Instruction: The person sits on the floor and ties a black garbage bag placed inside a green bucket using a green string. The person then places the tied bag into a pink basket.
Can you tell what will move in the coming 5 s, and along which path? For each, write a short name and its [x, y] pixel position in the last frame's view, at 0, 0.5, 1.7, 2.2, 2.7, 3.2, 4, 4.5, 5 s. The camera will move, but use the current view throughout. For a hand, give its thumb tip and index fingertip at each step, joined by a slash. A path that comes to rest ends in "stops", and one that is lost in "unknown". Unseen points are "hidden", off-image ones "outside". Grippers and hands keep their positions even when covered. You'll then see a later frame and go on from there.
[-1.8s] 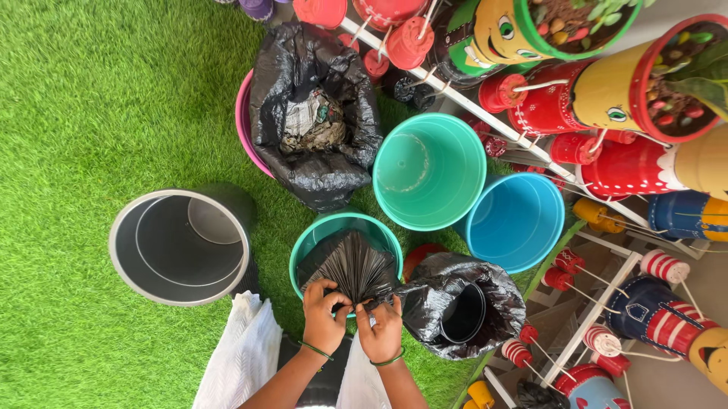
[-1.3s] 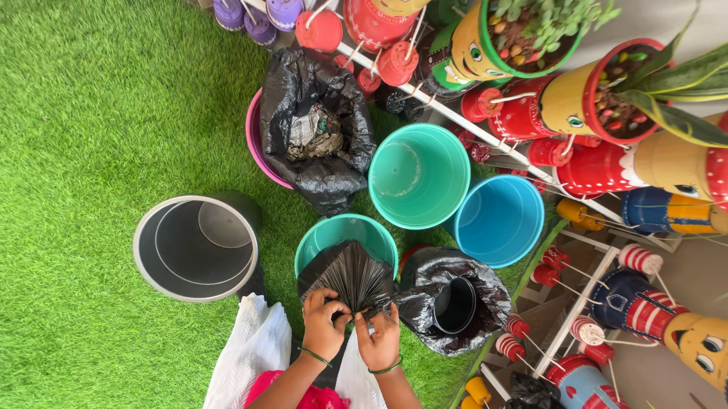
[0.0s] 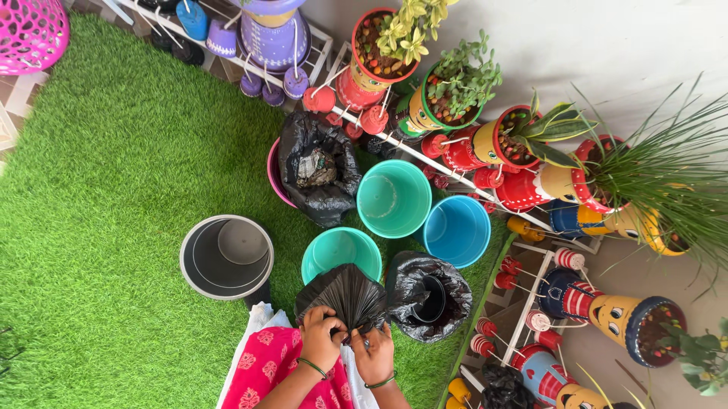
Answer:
tied black garbage bag: [344, 300] [338, 305] [325, 313] [321, 322] [311, 328] [290, 334] [221, 349] [161, 342] [136, 336]
left hand: [345, 337]/[343, 331] [339, 342]/[338, 338] [321, 350]/[319, 346] [320, 356]/[318, 352] [311, 364]/[309, 360] [294, 370]/[291, 367] [229, 386]/[224, 382] [171, 379]/[167, 375] [151, 372]/[146, 368]
right hand: [355, 332]/[359, 342] [350, 340]/[355, 353] [332, 352]/[332, 365] [331, 361]/[333, 373] [322, 369]/[325, 380] [300, 378]/[304, 390] [224, 400]/outside [155, 396]/outside [131, 387]/[141, 403]

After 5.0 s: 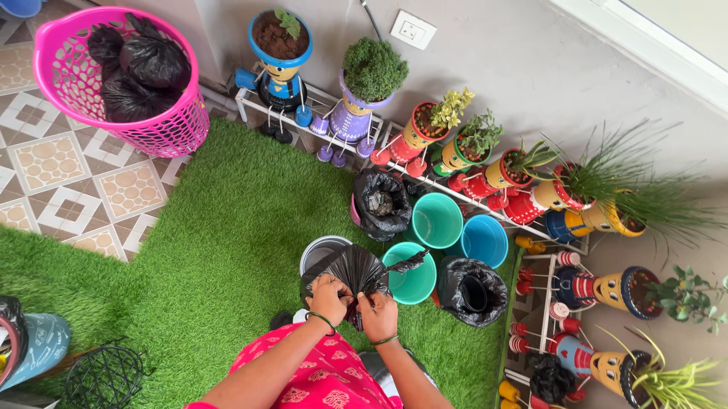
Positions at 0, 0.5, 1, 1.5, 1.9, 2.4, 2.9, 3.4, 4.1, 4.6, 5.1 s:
tied black garbage bag: [348, 274] [353, 269] [356, 262] [339, 250] [322, 240] [306, 231] [300, 225] [300, 216] [291, 210] [267, 202] [248, 197]
left hand: [351, 301]/[349, 298] [358, 295]/[356, 292] [361, 289]/[358, 286] [343, 277]/[341, 274] [327, 268]/[325, 265] [310, 259]/[307, 255] [301, 252]/[299, 248] [303, 242]/[301, 239] [294, 237]/[292, 233] [269, 229]/[267, 224] [249, 223]/[248, 218]
right hand: [360, 294]/[363, 306] [367, 287]/[372, 299] [370, 280]/[376, 291] [352, 267]/[357, 279] [334, 257]/[338, 270] [315, 248]/[319, 260] [308, 242]/[312, 254] [310, 233]/[316, 245] [300, 226]/[305, 239] [275, 217]/[280, 230] [253, 212]/[257, 225]

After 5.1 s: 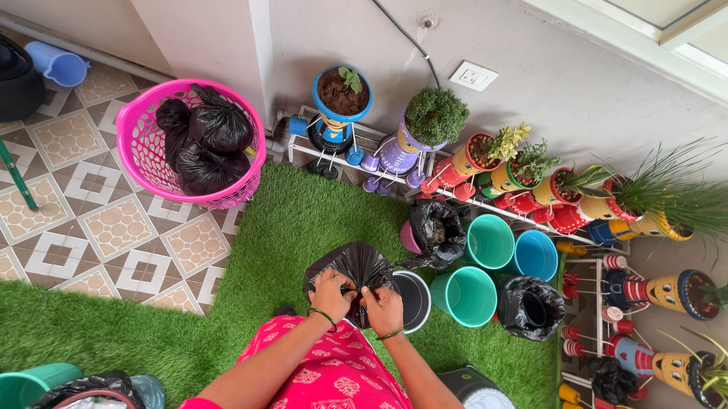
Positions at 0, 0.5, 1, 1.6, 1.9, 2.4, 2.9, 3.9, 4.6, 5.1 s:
tied black garbage bag: [351, 270] [347, 266] [349, 254] [348, 247] [339, 243] [312, 237] [288, 233] [286, 219] [271, 209] [239, 202]
left hand: [354, 296]/[352, 291] [349, 294]/[346, 289] [351, 280]/[349, 276] [353, 271]/[348, 268] [344, 268]/[339, 265] [315, 261]/[310, 259] [293, 258]/[287, 255] [293, 244]/[287, 242] [279, 234]/[273, 233] [246, 226]/[240, 225]
right hand: [364, 288]/[367, 299] [360, 284]/[363, 296] [363, 271]/[368, 282] [362, 263]/[365, 274] [353, 260]/[355, 270] [323, 254]/[326, 265] [299, 249]/[302, 261] [299, 234]/[304, 247] [282, 223]/[287, 235] [250, 218]/[254, 228]

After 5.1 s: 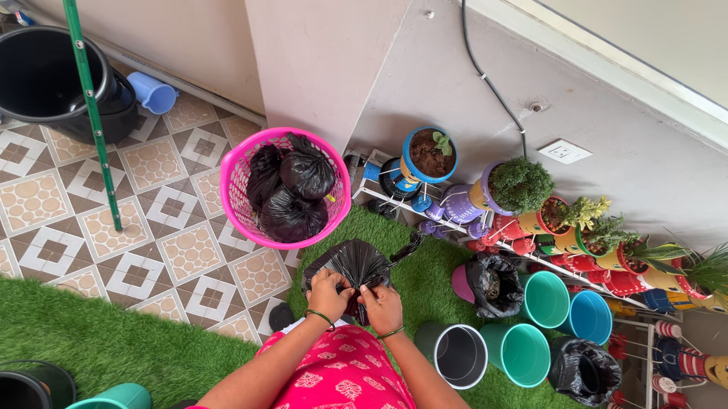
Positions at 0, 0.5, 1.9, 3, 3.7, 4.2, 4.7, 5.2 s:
tied black garbage bag: [349, 268] [324, 262] [320, 217] [270, 189] [253, 178] [248, 170] [242, 172] [238, 170]
left hand: [353, 292]/[347, 291] [329, 287]/[323, 285] [325, 243]/[320, 242] [273, 218]/[268, 216] [258, 208]/[253, 206] [256, 202]/[250, 201] stops
right hand: [363, 288]/[363, 297] [338, 282]/[339, 292] [334, 234]/[335, 242] [280, 208]/[282, 219] [263, 197]/[266, 208] [259, 189]/[263, 197] [255, 187]/[259, 196] [253, 184]/[258, 194]

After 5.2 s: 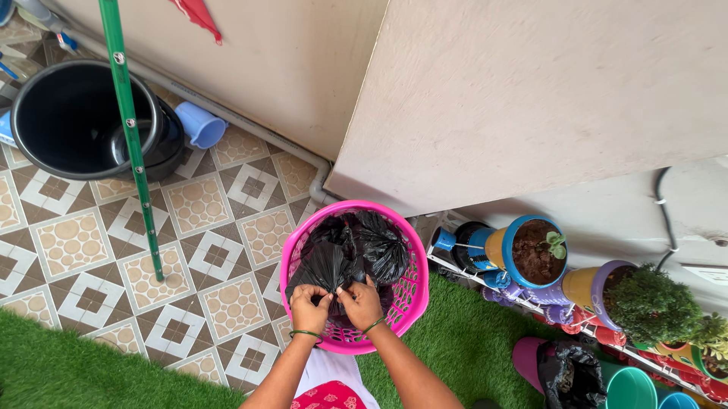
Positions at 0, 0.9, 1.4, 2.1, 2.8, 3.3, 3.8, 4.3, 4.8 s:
tied black garbage bag: [323, 272] [322, 264] [324, 259] [330, 252] [334, 251] [332, 254] [325, 270] stops
left hand: [330, 295]/[323, 295] [327, 292]/[322, 292] [329, 287]/[323, 286] [330, 283]/[325, 278] [335, 284]/[330, 275] [335, 288]/[327, 280] [337, 304]/[332, 295] [341, 330]/[339, 317] [356, 364]/[356, 349]
right hand: [339, 289]/[343, 299] [335, 285]/[336, 282] [336, 280]/[337, 279] [334, 277]/[337, 269] [340, 277]/[341, 265] [340, 283]/[341, 269] [345, 301]/[345, 287] [349, 328]/[348, 316] [366, 366]/[366, 351]

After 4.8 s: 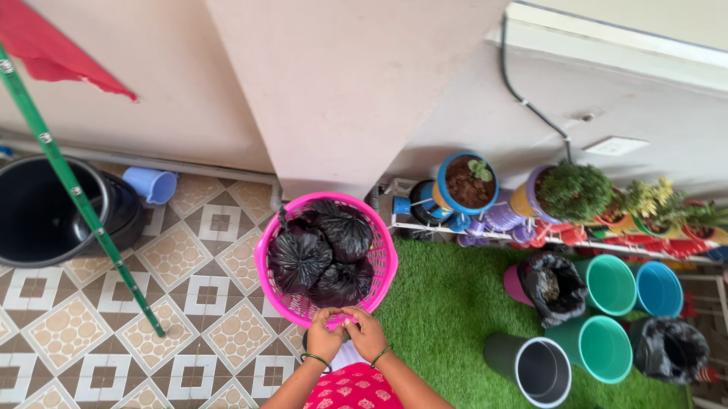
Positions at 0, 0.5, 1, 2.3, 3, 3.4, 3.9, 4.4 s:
left hand: [342, 324]/[338, 313] [375, 345]/[371, 332] [434, 368]/[429, 356] [526, 371]/[522, 361] [596, 407]/[592, 398] [616, 406]/[612, 396] [641, 401]/[638, 392] outside/[680, 408]
right hand: [348, 321]/[345, 310] [383, 345]/[379, 335] [449, 374]/[444, 363] [541, 375]/[534, 368] outside/[619, 407] outside/[638, 407] [660, 407]/[651, 398] outside

